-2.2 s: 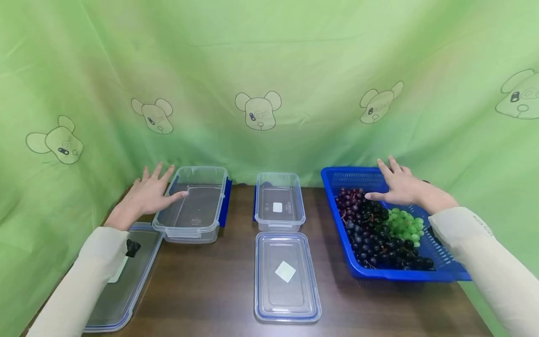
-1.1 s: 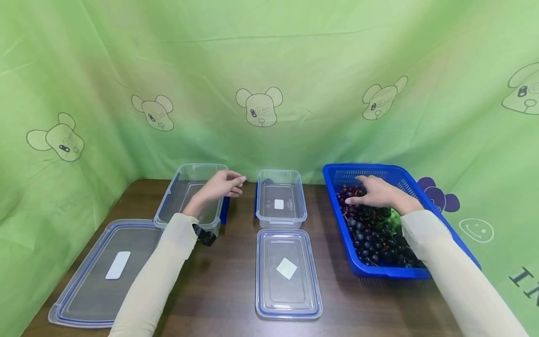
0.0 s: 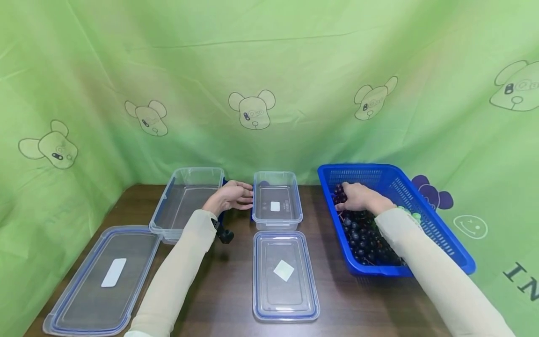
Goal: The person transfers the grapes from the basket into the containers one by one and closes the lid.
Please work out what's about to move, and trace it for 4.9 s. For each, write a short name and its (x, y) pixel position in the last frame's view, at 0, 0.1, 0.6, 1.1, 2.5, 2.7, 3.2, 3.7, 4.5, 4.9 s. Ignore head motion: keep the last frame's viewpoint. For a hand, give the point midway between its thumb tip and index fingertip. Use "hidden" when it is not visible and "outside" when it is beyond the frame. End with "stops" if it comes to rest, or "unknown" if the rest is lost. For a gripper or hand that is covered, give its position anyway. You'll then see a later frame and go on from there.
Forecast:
bunch of red grapes: (340, 197) (339, 196) (338, 195) (338, 195) (348, 184) (349, 180) (350, 166) (336, 160) (292, 169) (279, 181)
right hand: (353, 194) (352, 194) (351, 194) (351, 194) (362, 175) (364, 169) (367, 153) (356, 146) (313, 155) (299, 168)

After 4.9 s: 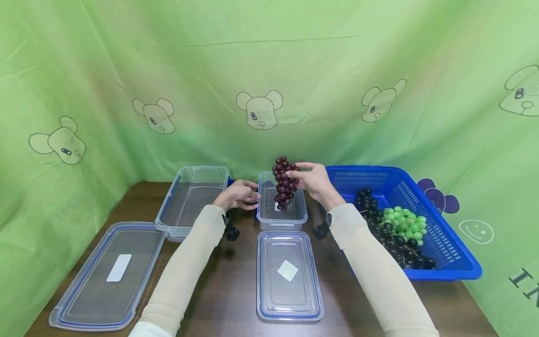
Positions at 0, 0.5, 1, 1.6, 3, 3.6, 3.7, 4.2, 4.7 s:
bunch of red grapes: (285, 182) (274, 192) (271, 195) stops
right hand: (304, 168) (295, 180) (290, 184) (288, 188) (288, 192) (291, 182) (295, 174) (320, 155) (364, 166)

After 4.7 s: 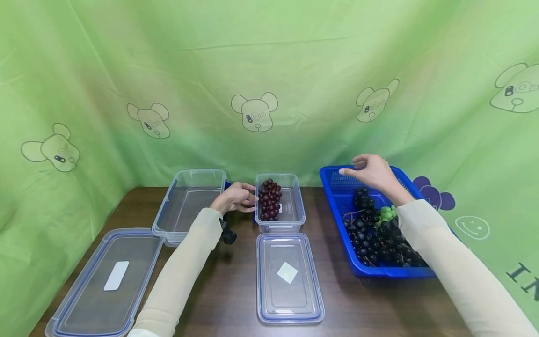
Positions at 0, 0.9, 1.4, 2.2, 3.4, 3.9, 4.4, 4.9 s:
bunch of greenish-black grapes: (366, 207) (366, 207) (367, 206) (365, 206) (365, 202) (364, 195) (368, 189) (373, 175)
right hand: (360, 165) (377, 196) (378, 196) (374, 199) (375, 199) (379, 183) (384, 175) (392, 160)

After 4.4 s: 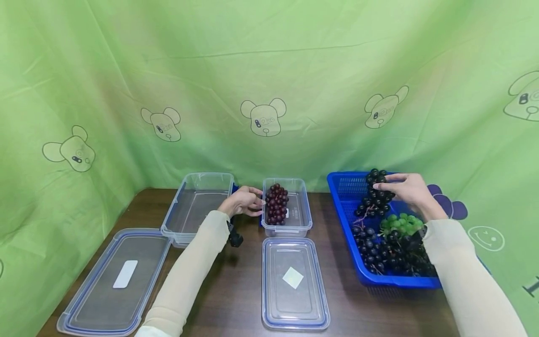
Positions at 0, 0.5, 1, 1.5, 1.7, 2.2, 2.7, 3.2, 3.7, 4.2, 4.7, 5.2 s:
bunch of greenish-black grapes: (376, 195) (381, 181) (368, 173) (343, 173) (331, 175) (310, 185) (296, 197) (294, 204) stops
right hand: (393, 181) (402, 166) (390, 158) (364, 157) (351, 159) (325, 170) (309, 182) (304, 191) (302, 192) (306, 190) (307, 191) (307, 200)

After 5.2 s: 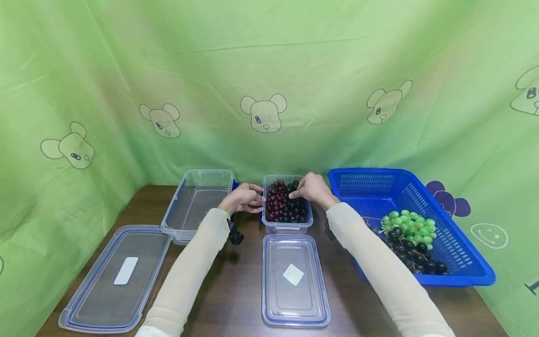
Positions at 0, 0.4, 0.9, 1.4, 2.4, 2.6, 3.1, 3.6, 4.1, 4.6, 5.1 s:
left hand: (279, 196) (279, 196) (277, 194) (256, 175) (190, 187) (189, 189) (187, 193) (188, 192) (192, 195) stops
right hand: (308, 197) (311, 195) (313, 190) (337, 167) (404, 195) (411, 201) (414, 214) (416, 222) (419, 225) (418, 225) (416, 222)

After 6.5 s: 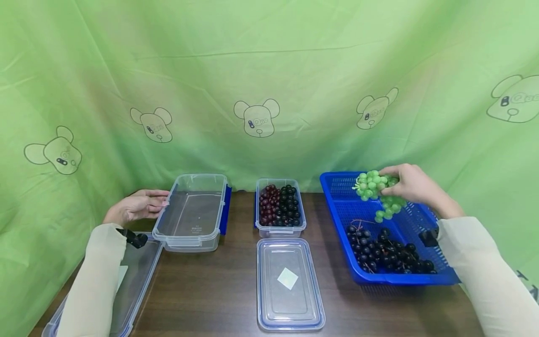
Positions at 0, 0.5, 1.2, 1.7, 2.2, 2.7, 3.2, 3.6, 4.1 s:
bunch of light green grapes: (379, 192) (362, 180) (311, 163) (269, 159) (236, 161) (204, 173) (191, 193) (186, 199) (186, 206)
right hand: (392, 184) (375, 172) (327, 155) (282, 152) (250, 154) (220, 164) (207, 182) (205, 189) (204, 199)

